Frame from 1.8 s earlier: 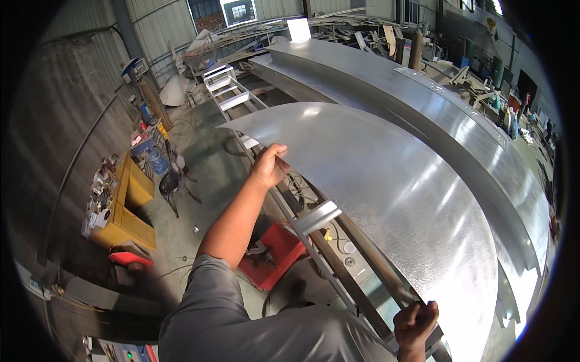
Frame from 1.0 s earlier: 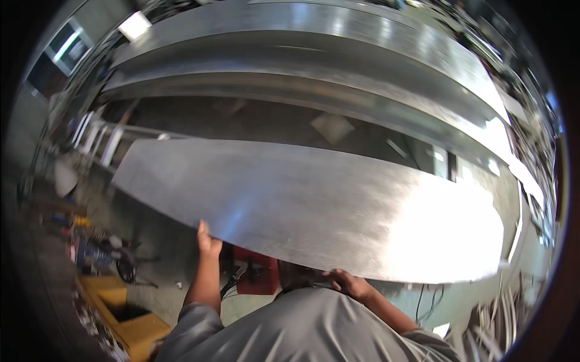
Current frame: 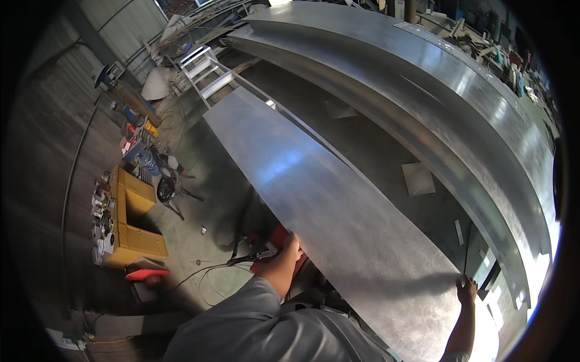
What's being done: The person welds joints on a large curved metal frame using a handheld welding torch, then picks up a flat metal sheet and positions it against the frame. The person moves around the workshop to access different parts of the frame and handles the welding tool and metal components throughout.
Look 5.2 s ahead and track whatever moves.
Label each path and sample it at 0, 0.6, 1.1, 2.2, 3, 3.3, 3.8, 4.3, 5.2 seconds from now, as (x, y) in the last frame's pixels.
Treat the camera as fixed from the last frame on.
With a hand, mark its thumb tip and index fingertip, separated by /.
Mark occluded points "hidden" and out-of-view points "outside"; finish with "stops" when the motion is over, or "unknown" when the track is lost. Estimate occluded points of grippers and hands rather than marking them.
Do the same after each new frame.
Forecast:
long flat metal sheet: (340, 231) (340, 205) (323, 174) (279, 154) (280, 143) (277, 143) (296, 177) (328, 215) (355, 226)
left hand: (295, 230)/(301, 232) (280, 213)/(286, 216) (257, 173)/(264, 177) (253, 175)/(260, 181) (270, 178)/(273, 188) (266, 176)/(267, 186) (272, 198)/(271, 205) (268, 186)/(274, 194) (276, 195)/(282, 199)
right hand: (459, 282)/(466, 278) (459, 267)/(461, 269) (436, 221)/(440, 223) (404, 205)/(409, 212) (360, 158)/(370, 161) (354, 157)/(364, 158) (349, 192)/(358, 176) (360, 317)/(374, 318) (390, 340)/(385, 334)

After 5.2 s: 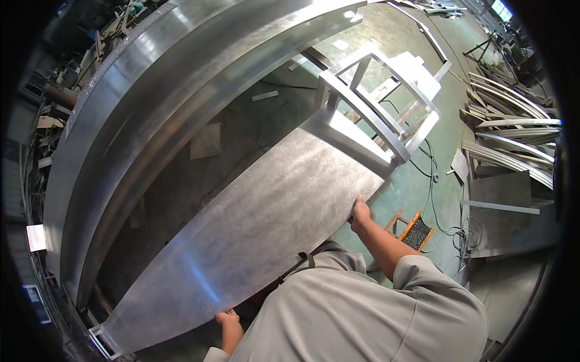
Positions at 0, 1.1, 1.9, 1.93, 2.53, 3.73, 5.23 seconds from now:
long flat metal sheet: (240, 231) (233, 242) (185, 283) stops
left hand: (213, 308)/(216, 303) (228, 303)/(236, 308) (267, 302)/(268, 301) (273, 303)/(273, 302) (365, 320)/(361, 315) outside outside
right hand: (360, 193)/(353, 197) (357, 200)/(360, 202) (292, 204)/(279, 198) (286, 205)/(272, 199) (298, 298)/(285, 301) (253, 325)/(252, 321) (125, 342)/(123, 337)

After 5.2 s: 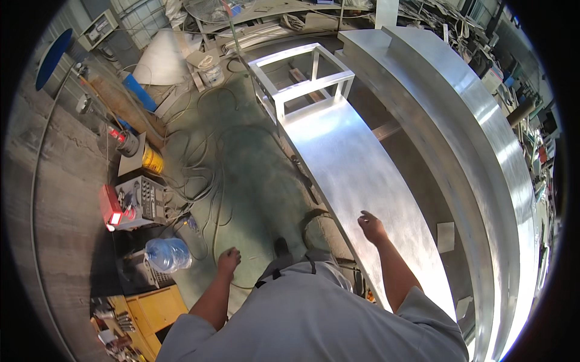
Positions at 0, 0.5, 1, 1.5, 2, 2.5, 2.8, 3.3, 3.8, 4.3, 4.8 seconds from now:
long flat metal sheet: (403, 240) (367, 249) (356, 246) (365, 245) (353, 242) (364, 238) (358, 234) (363, 235) (369, 239) (361, 241) (357, 246)
left hand: (235, 249)/(237, 248) (272, 154)/(272, 157) (280, 144)/(283, 145) (272, 145)/(273, 146) (276, 139)/(273, 141) (327, 109)/(323, 109) (325, 107)/(322, 108) (325, 108)/(323, 108) (321, 118)/(318, 113) (320, 121)/(320, 114) (297, 139)/(295, 133)
right hand: (359, 219)/(362, 211) (368, 139)/(375, 134) (356, 124)/(360, 125) (352, 127)/(356, 126) (347, 113)/(348, 126) (341, 106)/(341, 122) (338, 111)/(340, 110) (337, 112)/(342, 109) (339, 113)/(344, 110) (340, 113)/(346, 109) (343, 110)/(350, 109)

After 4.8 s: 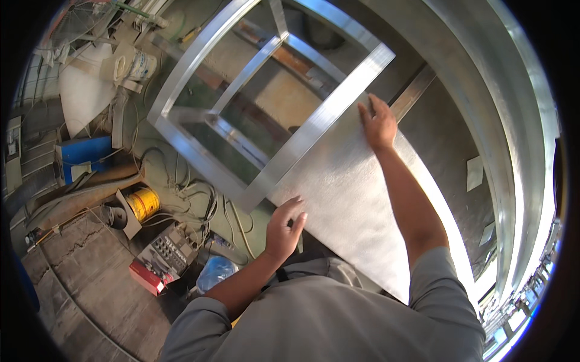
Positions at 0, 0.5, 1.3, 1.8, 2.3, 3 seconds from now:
long flat metal sheet: (390, 231) (394, 219) (387, 227) (423, 246) stops
left hand: (304, 214)/(296, 197) (290, 206)/(287, 191) (281, 211)/(279, 195) (272, 221)/(274, 210) (263, 218)/(265, 205) (381, 279)/(387, 270)
right hand: (360, 103)/(371, 95) (367, 98)/(375, 92) (363, 104)/(373, 94) (341, 153)/(358, 136) (309, 300)/(309, 300) (277, 299)/(276, 294)

